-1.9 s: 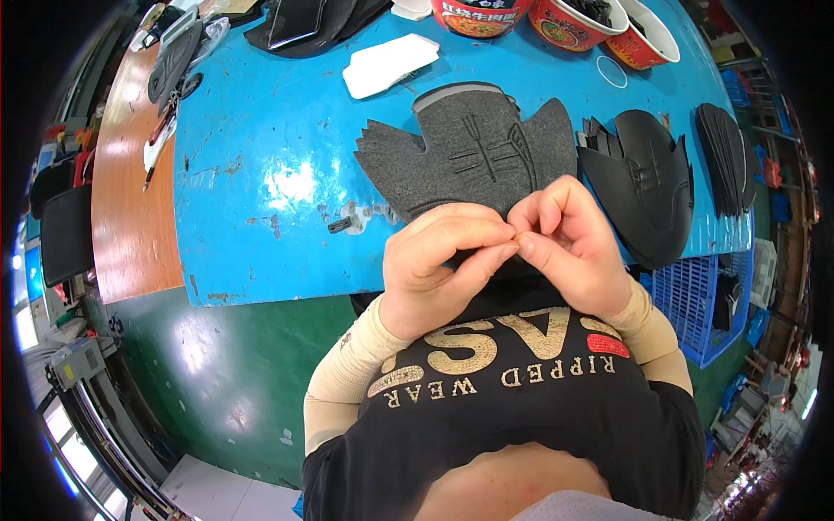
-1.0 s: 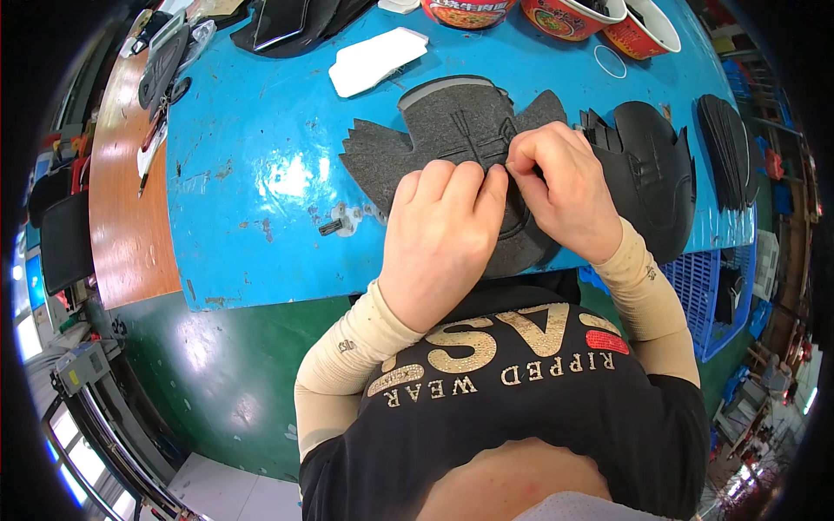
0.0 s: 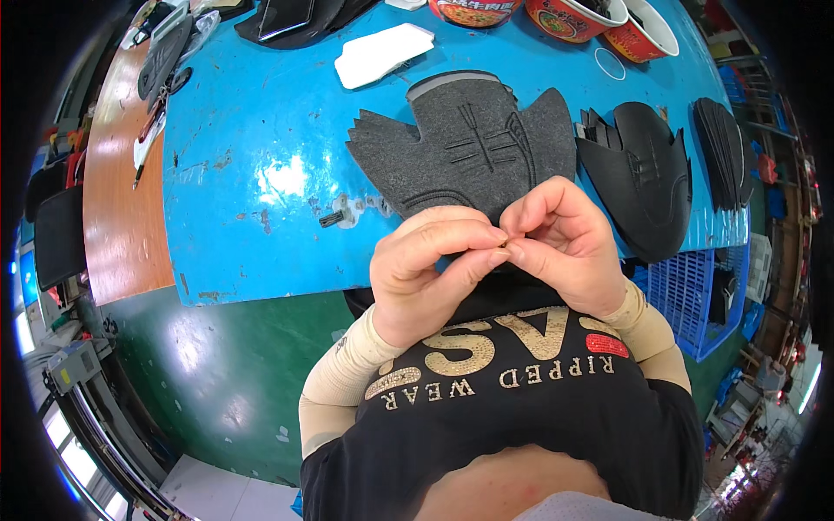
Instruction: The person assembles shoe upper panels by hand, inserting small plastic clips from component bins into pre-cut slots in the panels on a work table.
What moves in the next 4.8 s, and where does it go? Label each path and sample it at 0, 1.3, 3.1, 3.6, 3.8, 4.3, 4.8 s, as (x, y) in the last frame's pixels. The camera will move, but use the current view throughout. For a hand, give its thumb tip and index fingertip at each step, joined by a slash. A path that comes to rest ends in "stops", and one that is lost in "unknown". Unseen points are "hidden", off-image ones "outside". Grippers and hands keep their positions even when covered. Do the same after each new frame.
grey and black shoe upper panel: (476, 150) (476, 150) (476, 149) (623, 110) (647, 174) stops
small bunch of black plastic clips: (503, 244) hidden hidden hidden (465, 222) (527, 224) (507, 232)
left hand: (498, 257)/(497, 236) (451, 215)/(469, 173) (458, 173)/(470, 139) (415, 228)/(430, 206) (456, 232)/(465, 207) (515, 239)/(519, 220) (500, 250)/(501, 233)
right hand: (514, 251)/(524, 221) (522, 172)/(503, 159) (516, 161)/(538, 127) (713, 166)/(717, 159) (742, 211)/(758, 212) (537, 242)/(545, 221) (509, 240)/(512, 219)

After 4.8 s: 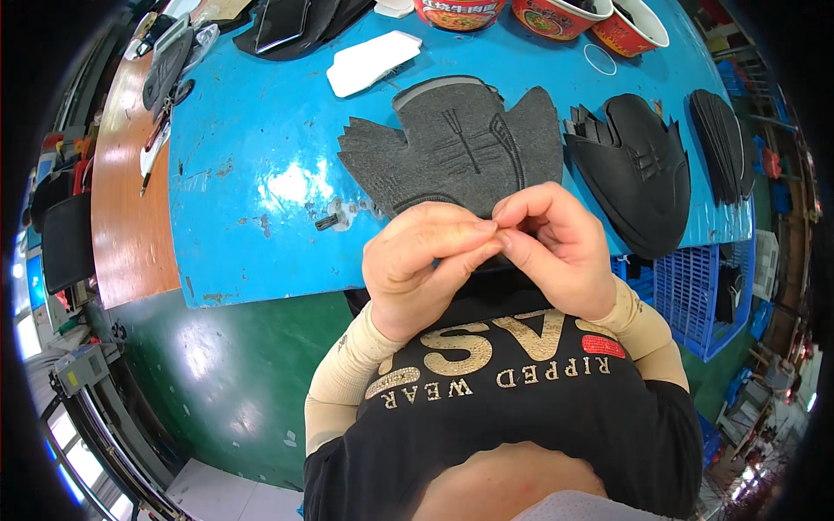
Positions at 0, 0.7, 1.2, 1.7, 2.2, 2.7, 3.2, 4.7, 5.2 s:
small bunch of black plastic clips: (496, 231) (467, 219) hidden hidden hidden hidden (488, 224) hidden hidden
left hand: (491, 249)/(489, 231) (472, 225)/(463, 198) (445, 200)/(466, 179) (450, 209)/(471, 191) (464, 208)/(485, 185) (470, 205)/(489, 164) (473, 232)/(469, 214) (445, 220)/(463, 176) (434, 209)/(453, 170)
right hand: (500, 238)/(501, 217) (532, 185)/(546, 169) (506, 139)/(515, 131) (526, 165)/(534, 157) (514, 160)/(521, 153) (533, 169)/(517, 158) (509, 218)/(512, 197) (508, 169)/(497, 160) (517, 171)/(489, 159)

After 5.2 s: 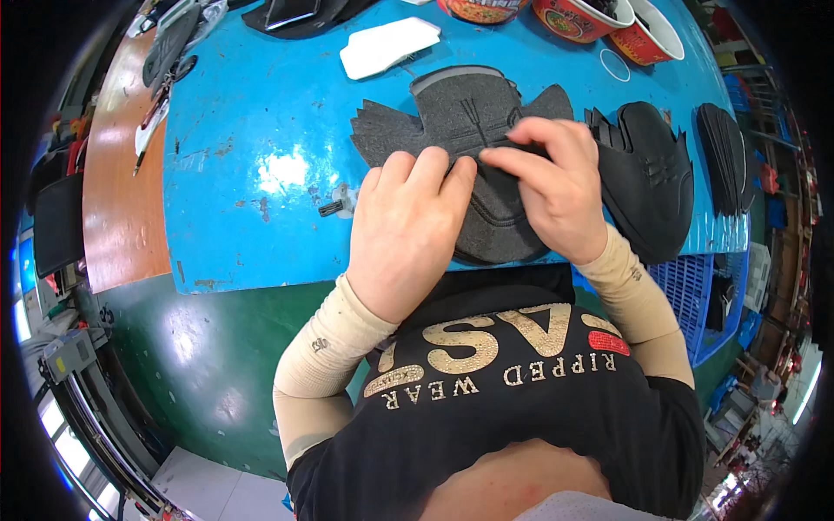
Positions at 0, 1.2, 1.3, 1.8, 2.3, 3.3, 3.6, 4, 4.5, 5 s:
small bunch of black plastic clips: (331, 207) (511, 219) (515, 221) (513, 238) hidden hidden (511, 206) hidden hidden hidden
left hand: (441, 200)/(464, 162) (492, 231)/(492, 207) (496, 231)/(496, 203) (509, 244)/(517, 226) (465, 200)/(478, 181) (484, 177)/(498, 149) (502, 220)/(497, 195) (506, 230)/(507, 211) (468, 197)/(470, 177) (474, 176)/(490, 152)
right hand: (528, 168)/(502, 154) (518, 231)/(531, 212) (522, 226)/(537, 219) (540, 233)/(558, 214) (528, 143)/(538, 134) (541, 151)/(525, 135) (508, 222)/(511, 200) (514, 225)/(528, 201) (538, 126)/(555, 115) (518, 128)/(533, 116)

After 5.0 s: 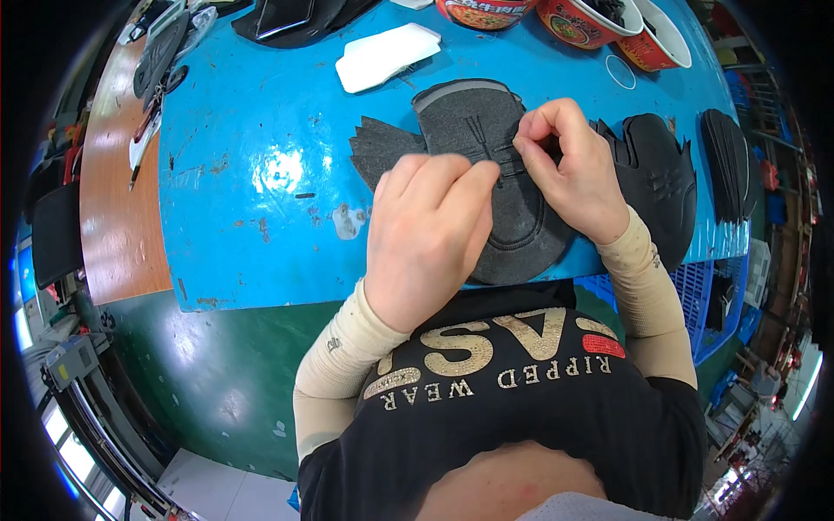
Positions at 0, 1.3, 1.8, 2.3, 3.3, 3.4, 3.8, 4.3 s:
left hand: (474, 193)/(490, 170) (498, 265)/(492, 239) (440, 207)/(448, 190) (451, 199)/(462, 163) (447, 190)/(453, 155) (445, 190)/(452, 157) (437, 191)/(449, 163) (441, 199)/(444, 170)
right hand: (519, 141)/(534, 128) (514, 244)/(537, 217) (495, 151)/(500, 143) (494, 153)/(496, 145) (546, 152)/(524, 150) (548, 151)/(529, 148) (513, 161)/(492, 155) (528, 165)/(512, 151)

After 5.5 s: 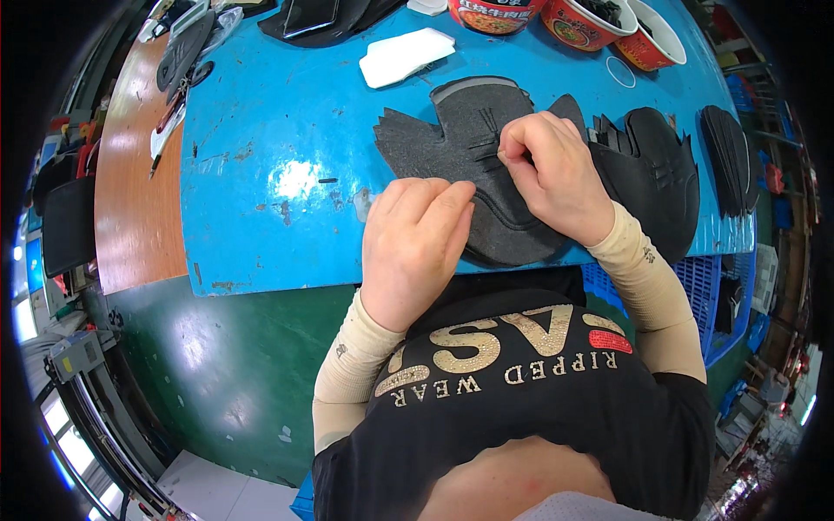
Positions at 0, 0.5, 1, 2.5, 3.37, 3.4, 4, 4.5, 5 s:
grey and black shoe upper panel: (486, 159) (486, 159) (486, 159) (654, 176) stops
small bunch of black plastic clips: hidden hidden hidden (511, 223) (497, 237) (501, 242) hidden hidden (510, 209)
left hand: (461, 207)/(470, 187) (468, 200)/(481, 163) (457, 195)/(473, 163) (503, 235)/(509, 196) (491, 247)/(494, 226) (494, 249)/(499, 228) (474, 223)/(495, 208) (494, 185)/(511, 154) (506, 220)/(506, 196)
right hand: (511, 155)/(513, 149) (536, 155)/(521, 144) (530, 162)/(510, 148) (613, 196)/(624, 187) (508, 241)/(513, 219) (519, 245)/(524, 223) (538, 149)/(540, 142) (540, 158)/(533, 148) (522, 219)/(531, 203)

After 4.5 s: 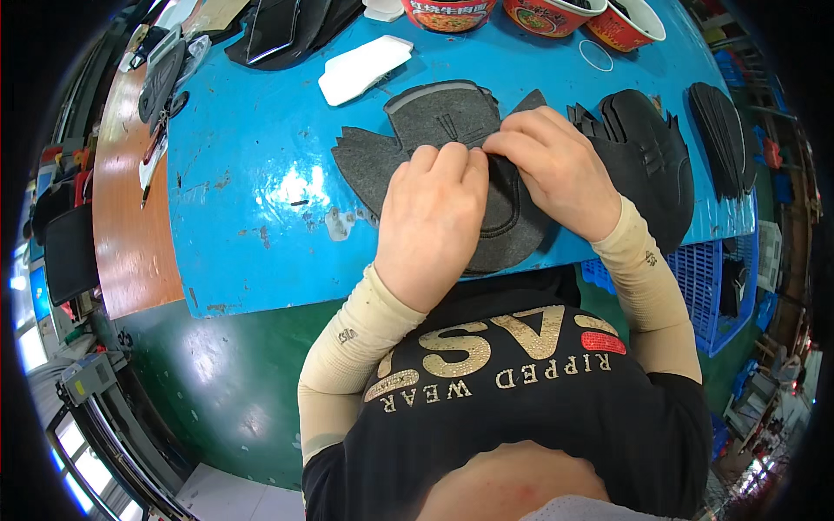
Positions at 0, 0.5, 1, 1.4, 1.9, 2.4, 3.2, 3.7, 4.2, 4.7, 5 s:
small bunch of black plastic clips: hidden (476, 216) hidden hidden hidden (461, 238) hidden hidden (465, 219) hidden hidden
left hand: (465, 190)/(479, 156) (473, 228)/(469, 204) (479, 256)/(481, 238) (433, 230)/(435, 212) (421, 223)/(431, 207) (457, 244)/(457, 222) (455, 194)/(471, 169) (461, 178)/(473, 148) (464, 234)/(453, 211) (469, 256)/(478, 239) (426, 224)/(425, 207)
right hand: (511, 157)/(502, 148) (491, 225)/(498, 208) (491, 244)/(494, 220) (459, 214)/(473, 196) (461, 220)/(478, 202) (478, 239)/(496, 214) (505, 140)/(514, 129) (519, 148)/(499, 138) (480, 228)/(484, 208) (489, 246)/(498, 226) (499, 185)/(512, 169)

